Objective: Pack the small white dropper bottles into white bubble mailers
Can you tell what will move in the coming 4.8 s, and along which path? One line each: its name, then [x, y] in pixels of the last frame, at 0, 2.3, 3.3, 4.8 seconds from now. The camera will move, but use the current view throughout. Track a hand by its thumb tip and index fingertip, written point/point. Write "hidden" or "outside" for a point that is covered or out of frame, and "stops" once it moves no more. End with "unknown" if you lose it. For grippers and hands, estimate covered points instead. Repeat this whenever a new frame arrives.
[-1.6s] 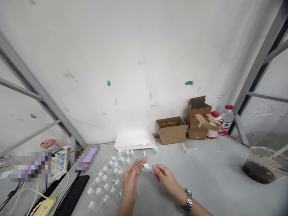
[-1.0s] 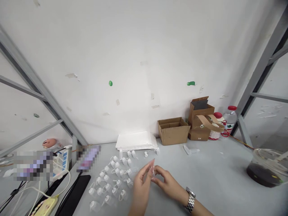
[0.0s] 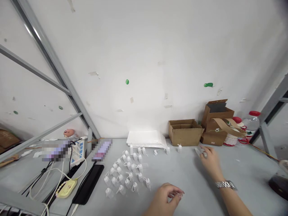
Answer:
small translucent dropper bottle: [206, 149] [208, 150] [167, 161] [167, 164]
small translucent dropper bottle: [198, 152] [191, 152] stops
white nozzle cap with tether: hidden [155, 152] [158, 159] [159, 159]
left hand: [180, 196]/[185, 194] [160, 158]/[158, 154] [157, 155]/[156, 156] [159, 157]/[162, 156]
right hand: [202, 154]/[198, 147] [202, 148]/[204, 147] [166, 166]/[167, 163] [164, 167]/[162, 169]

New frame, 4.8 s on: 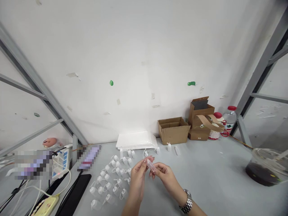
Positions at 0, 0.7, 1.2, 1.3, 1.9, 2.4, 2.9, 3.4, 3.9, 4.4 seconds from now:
small translucent dropper bottle: [151, 166] [153, 167] [152, 166] [151, 168] [152, 167] [151, 168] [151, 169] [152, 170] [152, 170] [163, 157]
white nozzle cap with tether: [147, 161] [148, 162] [148, 160] [147, 162] [147, 161] [148, 162] [148, 164] [148, 165] [147, 166] [160, 151]
left hand: [146, 159]/[151, 157] [150, 160]/[152, 159] [147, 160]/[152, 158] [147, 160]/[152, 158] [148, 162]/[151, 159] [147, 160]/[151, 157] [151, 166]/[153, 160] [152, 164]/[154, 165] [151, 166]/[152, 160] [145, 156]/[146, 154]
right hand: [152, 169]/[150, 171] [152, 169]/[150, 171] [156, 165]/[150, 174] [155, 166]/[149, 175] [151, 168]/[149, 168] [151, 169]/[149, 174] [152, 170]/[149, 177] [151, 171]/[151, 175] [151, 173]/[150, 171] [162, 160]/[161, 162]

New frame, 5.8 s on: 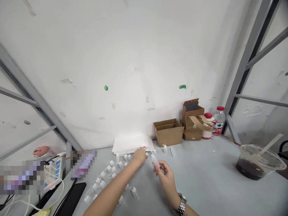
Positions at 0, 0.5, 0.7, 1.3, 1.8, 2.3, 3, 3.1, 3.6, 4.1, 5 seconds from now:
small translucent dropper bottle: [155, 160] [156, 160] [156, 160] [156, 159] [156, 159] [156, 159] [149, 171] stops
white nozzle cap with tether: [153, 156] [154, 156] [154, 155] [154, 154] [154, 154] [154, 155] [145, 166] stops
right hand: [155, 164]/[154, 165] [155, 163]/[155, 165] [156, 163]/[155, 164] [156, 163]/[155, 164] [155, 162]/[155, 165] [156, 163]/[155, 165] [148, 174]/[149, 175] [148, 174]/[149, 175] [148, 173]/[149, 177] [148, 172]/[151, 177] [148, 174]/[149, 175]

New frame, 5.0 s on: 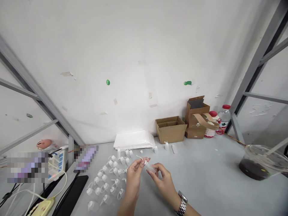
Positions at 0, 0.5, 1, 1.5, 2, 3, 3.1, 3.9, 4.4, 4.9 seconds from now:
small translucent dropper bottle: [151, 167] [151, 166] [149, 166] [149, 169] [149, 167] [154, 159] [152, 162] [149, 169] [148, 169] [149, 172]
white nozzle cap with tether: [145, 163] [145, 163] [145, 162] [145, 164] [145, 163] [150, 156] [148, 159] [144, 166] [143, 167] [145, 169]
left hand: [145, 160]/[146, 159] [144, 160]/[145, 159] [145, 159]/[145, 159] [144, 159]/[144, 160] [144, 159]/[144, 160] [142, 163]/[142, 162] [137, 160]/[136, 157] [137, 158]/[136, 157] [138, 160]/[138, 158] [144, 163]/[144, 160]
right hand: [149, 171]/[151, 171] [150, 167]/[149, 168] [149, 168]/[148, 170] [149, 170]/[148, 174] [150, 169]/[149, 170] [156, 162]/[155, 166] [155, 164]/[155, 169] [151, 170]/[152, 174] [150, 171]/[152, 175] [151, 175]/[151, 176]

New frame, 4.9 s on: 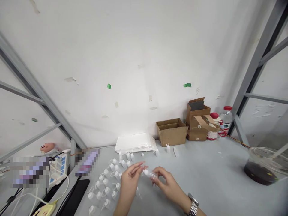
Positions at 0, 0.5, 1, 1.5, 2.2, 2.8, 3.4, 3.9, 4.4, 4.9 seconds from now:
small translucent dropper bottle: [150, 175] [171, 157] stops
small translucent dropper bottle: [176, 152] [176, 152] [177, 152] [182, 146] [149, 164] [150, 166] [151, 167] [153, 171] [155, 165] [153, 168]
white nozzle cap with tether: [146, 172] [171, 155] stops
white nozzle cap with tether: hidden hidden [155, 150] [153, 151] [145, 163] [145, 163] [147, 163] [148, 166] [151, 161] [149, 162]
left hand: [145, 166]/[145, 163] [152, 165]/[154, 166] [155, 152]/[153, 150] [152, 151]/[152, 152] [146, 163]/[143, 166] [146, 165]/[143, 164] [145, 162]/[140, 159] [147, 161]/[148, 159] [150, 161]/[151, 160] [151, 161]/[154, 160]
right hand: [152, 178]/[152, 179] [169, 159]/[172, 163] [177, 149]/[179, 150] [180, 146]/[182, 150] [152, 170]/[151, 168] [151, 171]/[152, 169] [152, 172]/[152, 169] [153, 171]/[152, 176] [155, 170]/[153, 168] [154, 167]/[150, 171]

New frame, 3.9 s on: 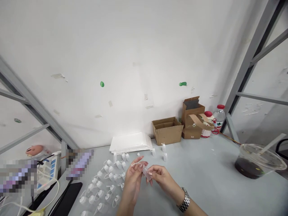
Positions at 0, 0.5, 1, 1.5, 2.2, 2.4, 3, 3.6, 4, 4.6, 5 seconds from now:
small translucent dropper bottle: [147, 173] [149, 167] [147, 170] [147, 170] [146, 174] [145, 172] [147, 171] [148, 172] [147, 170] [147, 170] [150, 165]
white nozzle cap with tether: [143, 167] [146, 162] [144, 163] [145, 163] [144, 167] [141, 166] [144, 165] [143, 166] [143, 164] [144, 165] [147, 161]
left hand: [142, 162]/[143, 159] [145, 162]/[147, 161] [146, 162]/[149, 160] [144, 162]/[148, 159] [144, 165]/[149, 165] [144, 164]/[146, 161] [145, 165]/[149, 164] [144, 165]/[148, 164] [143, 163]/[148, 159] [146, 166]/[148, 161] [142, 161]/[143, 158]
right hand: [148, 173]/[147, 177] [150, 171]/[148, 168] [149, 168]/[145, 172] [147, 170]/[145, 176] [147, 172]/[146, 182] [146, 172]/[143, 174] [148, 171]/[147, 180] [147, 171]/[145, 173] [150, 168]/[146, 177] [150, 168]/[146, 179] [153, 164]/[148, 171]

